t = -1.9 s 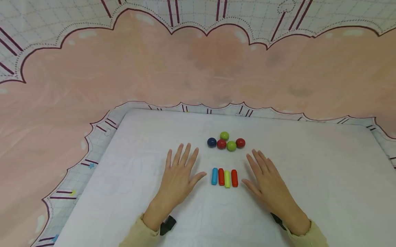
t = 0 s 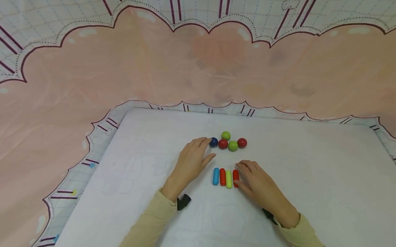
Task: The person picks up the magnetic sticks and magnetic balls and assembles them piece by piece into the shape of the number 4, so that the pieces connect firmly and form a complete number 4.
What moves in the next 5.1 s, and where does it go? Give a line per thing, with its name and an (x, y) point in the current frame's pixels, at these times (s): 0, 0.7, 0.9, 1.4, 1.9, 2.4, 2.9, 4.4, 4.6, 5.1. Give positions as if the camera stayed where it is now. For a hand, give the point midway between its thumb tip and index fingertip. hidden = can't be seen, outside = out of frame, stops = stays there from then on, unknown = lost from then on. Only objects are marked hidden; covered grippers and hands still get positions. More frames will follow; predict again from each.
dark blue magnetic ball: (213, 142) (213, 142) (213, 142) (213, 142) (213, 142) (213, 142) (213, 142) (206, 146) (205, 148) (205, 151)
red magnetic stick: (236, 178) (237, 177) (237, 177) (237, 175) (237, 174) (238, 175) (238, 175) (238, 170) (238, 169) (237, 166)
left hand: (209, 147) (210, 144) (210, 143) (209, 142) (210, 141) (210, 142) (209, 142) (202, 147) (201, 148) (201, 152)

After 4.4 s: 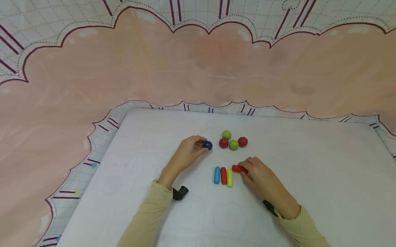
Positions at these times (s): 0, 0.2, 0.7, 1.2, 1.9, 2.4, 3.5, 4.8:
dark blue magnetic ball: (207, 145) (206, 148) (206, 151) (205, 155) (207, 157) (210, 159) stops
red magnetic stick: (239, 169) (239, 168) (237, 165) (234, 164) (228, 164) (227, 162) stops
left hand: (203, 146) (201, 148) (202, 152) (200, 156) (203, 158) (205, 159) stops
right hand: (236, 171) (236, 170) (235, 169) (231, 167) (226, 167) (224, 166) stops

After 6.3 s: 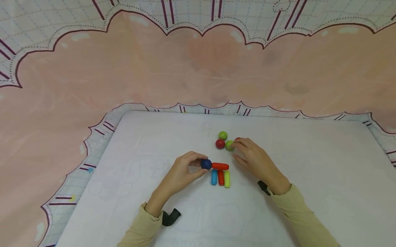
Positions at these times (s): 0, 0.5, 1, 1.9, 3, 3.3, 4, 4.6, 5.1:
green magnetic ball: (230, 145) (230, 145) (229, 146) (230, 147) (229, 146) (230, 147) (233, 151) (235, 155) (235, 158)
right hand: (228, 153) (227, 150) (226, 149) (226, 149) (225, 148) (226, 149) (229, 154) (230, 158) (230, 161)

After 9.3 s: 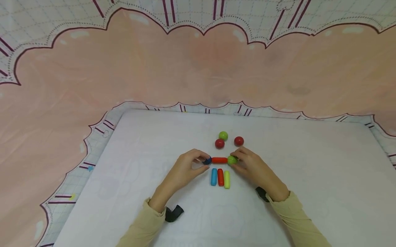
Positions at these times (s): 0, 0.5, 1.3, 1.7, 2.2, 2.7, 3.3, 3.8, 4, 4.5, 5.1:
light blue magnetic stick: (214, 177) (214, 177) (214, 177) (214, 177) (214, 177) (212, 175) (208, 169) (204, 160) (203, 158) (203, 152) (205, 147)
left hand: (205, 164) (209, 175) (211, 178) (212, 178) (213, 179) (210, 177) (207, 172) (203, 163) (201, 159) (201, 152) (202, 147)

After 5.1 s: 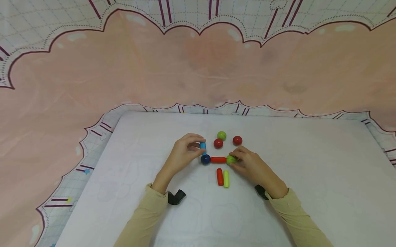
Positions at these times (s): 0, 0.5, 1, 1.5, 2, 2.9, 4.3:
left hand: (201, 147) (200, 145) (200, 145) (201, 146) (202, 147) (202, 148) (204, 158)

